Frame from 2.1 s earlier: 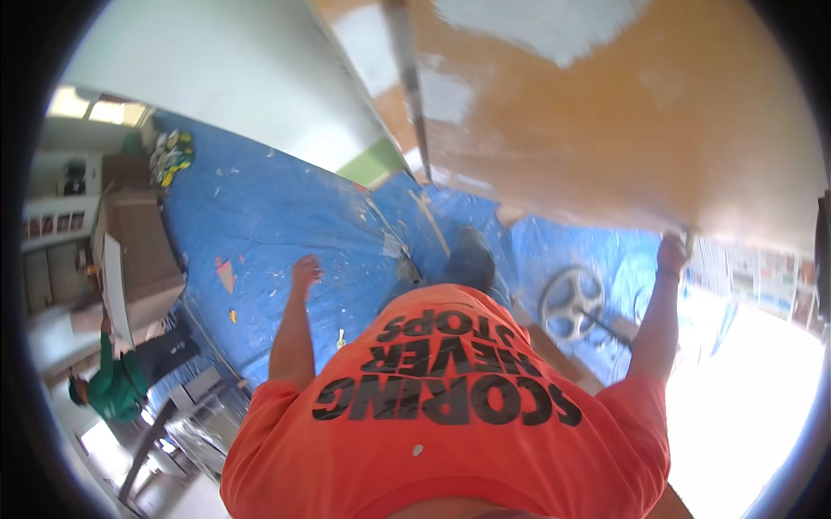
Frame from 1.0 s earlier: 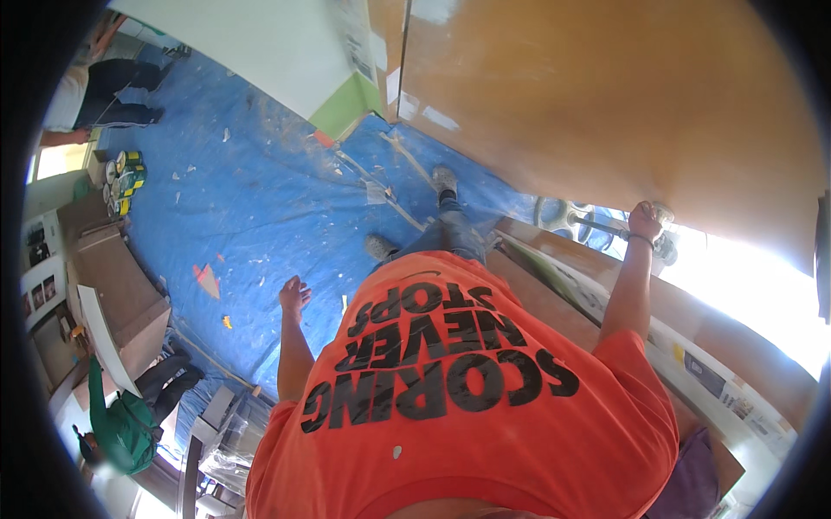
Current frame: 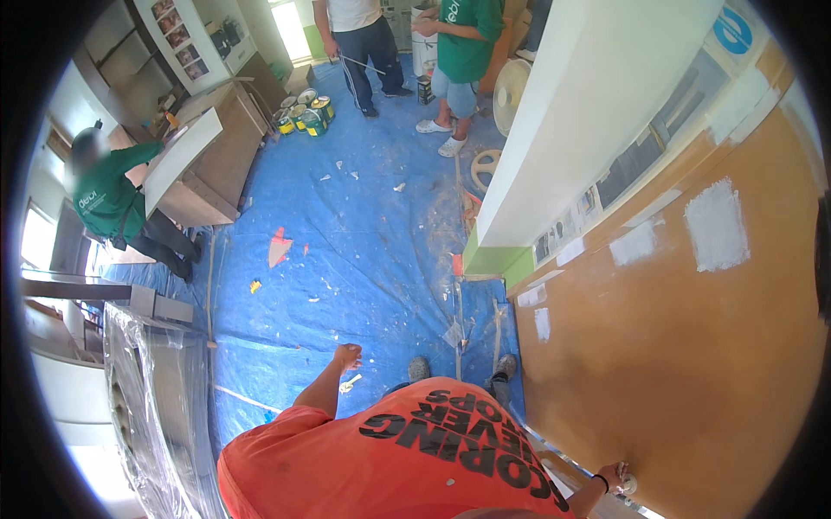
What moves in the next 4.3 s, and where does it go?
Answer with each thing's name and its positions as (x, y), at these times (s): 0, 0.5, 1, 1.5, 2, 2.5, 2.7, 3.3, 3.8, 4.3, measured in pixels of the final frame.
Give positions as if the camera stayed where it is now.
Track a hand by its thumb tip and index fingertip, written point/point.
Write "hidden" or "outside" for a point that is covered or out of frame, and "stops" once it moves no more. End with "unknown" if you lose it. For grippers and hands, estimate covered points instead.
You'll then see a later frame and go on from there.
brown wooden door with white patches: (662, 324) (662, 326) (654, 253) stops
left hand: (362, 348)/(363, 347) (372, 367)/(373, 370) (325, 331)/(326, 333) (331, 362)/(338, 367) (232, 294)/(237, 298) (278, 349)/(286, 354) (315, 354)/(322, 353) (301, 358)/(308, 354) (248, 480)/(259, 482) (244, 404)/(250, 398)
right hand: (628, 473)/(625, 466) (533, 440)/(527, 439) (487, 286)/(486, 291) (441, 260)/(444, 262) (309, 213)/(309, 230) (267, 199)/(266, 204) (254, 196)/(255, 198) (241, 248)/(243, 247) (195, 336)/(199, 334) (168, 376)/(171, 374)

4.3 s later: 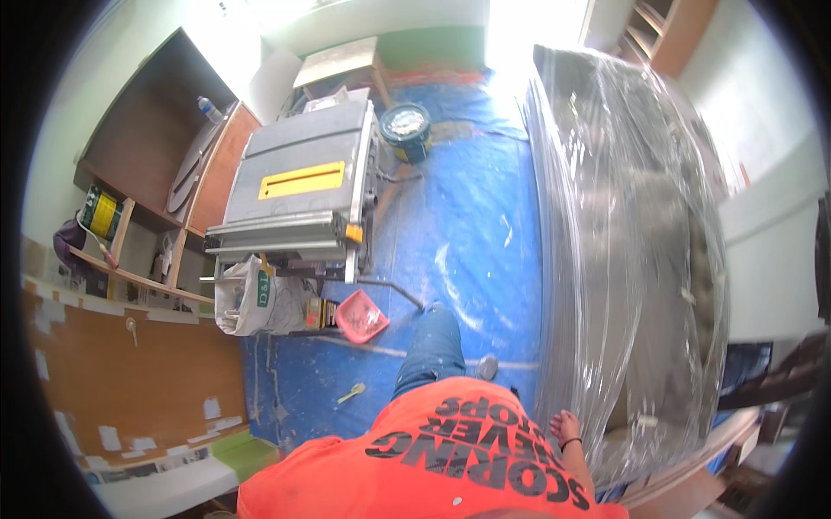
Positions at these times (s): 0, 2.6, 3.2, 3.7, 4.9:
left hand: (404, 408)/(403, 410) (483, 29)/(481, 42) (459, 74)/(462, 81) (497, 122)/(501, 126) (493, 97)/(496, 103)
right hand: (563, 408)/(561, 409) (521, 42)/(522, 52) (478, 16)/(474, 23) (475, 16)/(470, 23) outside

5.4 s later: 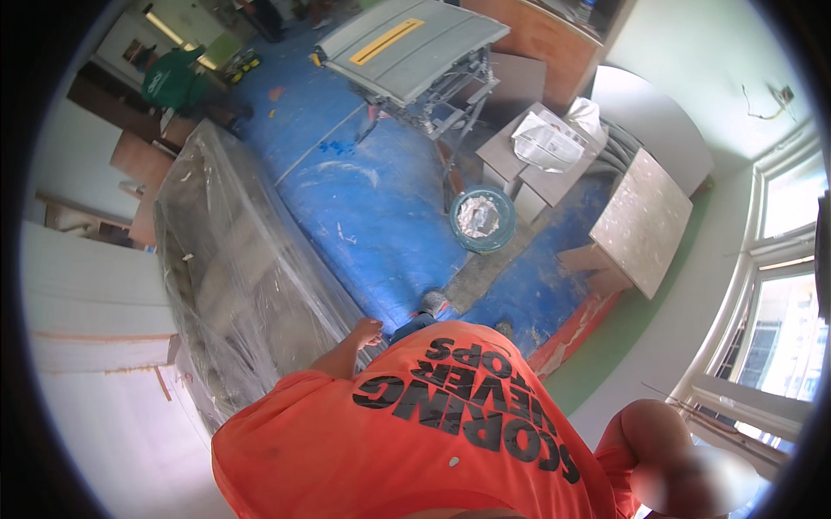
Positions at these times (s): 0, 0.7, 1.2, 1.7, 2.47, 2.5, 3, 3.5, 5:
left hand: (382, 321)/(382, 325) (394, 287)/(394, 290) (386, 307)/(387, 311) (391, 298)/(391, 302) (397, 292)/(397, 295) (396, 295)/(396, 298) (399, 307)/(400, 312) (403, 309)/(402, 315) (400, 329)/(401, 332)

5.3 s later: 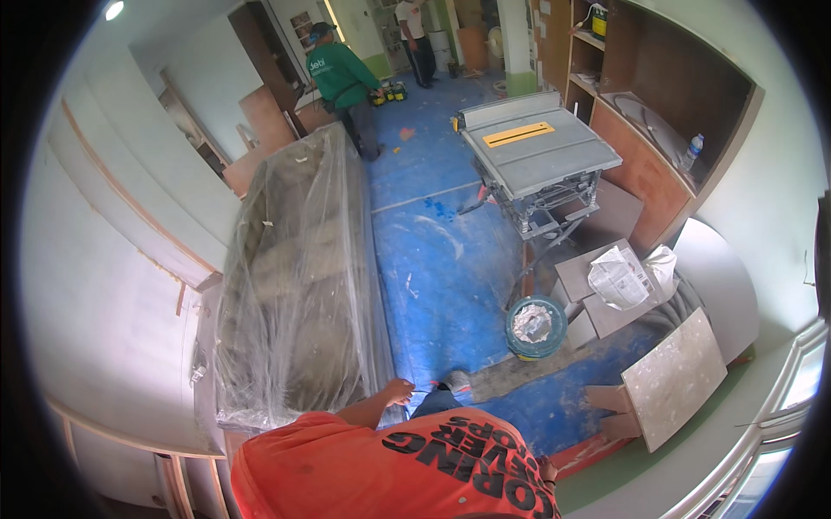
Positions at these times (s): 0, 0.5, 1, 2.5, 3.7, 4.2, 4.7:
small paint-spattered wooden table: (674, 378) (674, 378) (674, 378) (674, 378) (671, 367) (675, 354) (675, 344)
left hand: (415, 386)/(414, 388) (391, 248)/(405, 251) outside (456, 371)/(454, 373) (650, 342)/(637, 345) (657, 321)/(643, 333) (657, 306)/(640, 317)
right hand: (546, 453)/(542, 453) (555, 452)/(552, 453) (558, 450)/(554, 451) (558, 468)/(559, 465) (696, 402)/(689, 418) (706, 387)/(694, 389) (701, 386)/(691, 385)

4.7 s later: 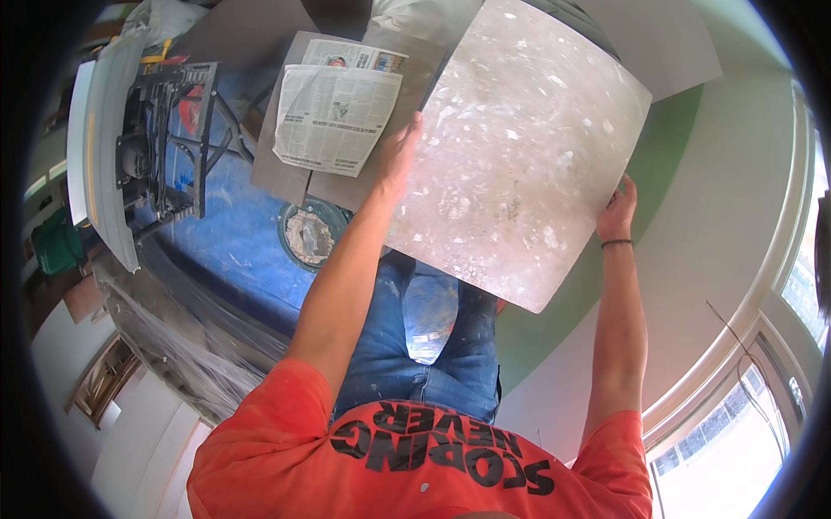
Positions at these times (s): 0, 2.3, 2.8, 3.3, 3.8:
small paint-spattered wooden table: (517, 153) (494, 154) stops
left hand: (418, 115)/(416, 127) (395, 341)/(389, 335) (379, 349)/(375, 347) (394, 353)/(392, 343) (393, 363)/(388, 353)
right hand: (626, 175)/(604, 169) (512, 343)/(515, 336) (502, 329)/(505, 323) (501, 320)/(504, 312) (503, 320)/(504, 310)

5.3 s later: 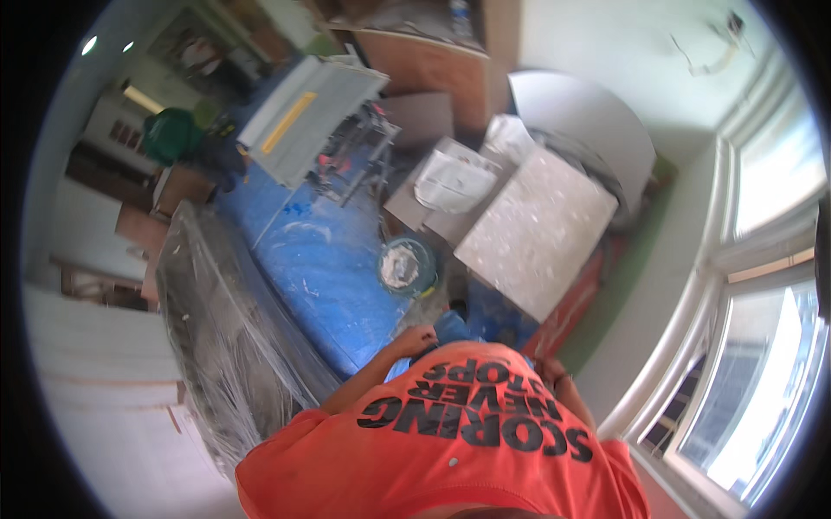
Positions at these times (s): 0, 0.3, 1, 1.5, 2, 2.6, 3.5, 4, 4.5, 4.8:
left hand: (435, 343)/(434, 341) (431, 340)/(426, 337) (492, 180)/(491, 180) (454, 126)/(455, 128) (435, 208)/(429, 217) (477, 33)/(469, 42) outside outside outside outside
right hand: (532, 357)/(531, 363) (531, 363)/(528, 367) (559, 330)/(559, 330) (608, 60)/(605, 55) (622, 151)/(617, 156) (619, 7)/(614, 13) outside stops

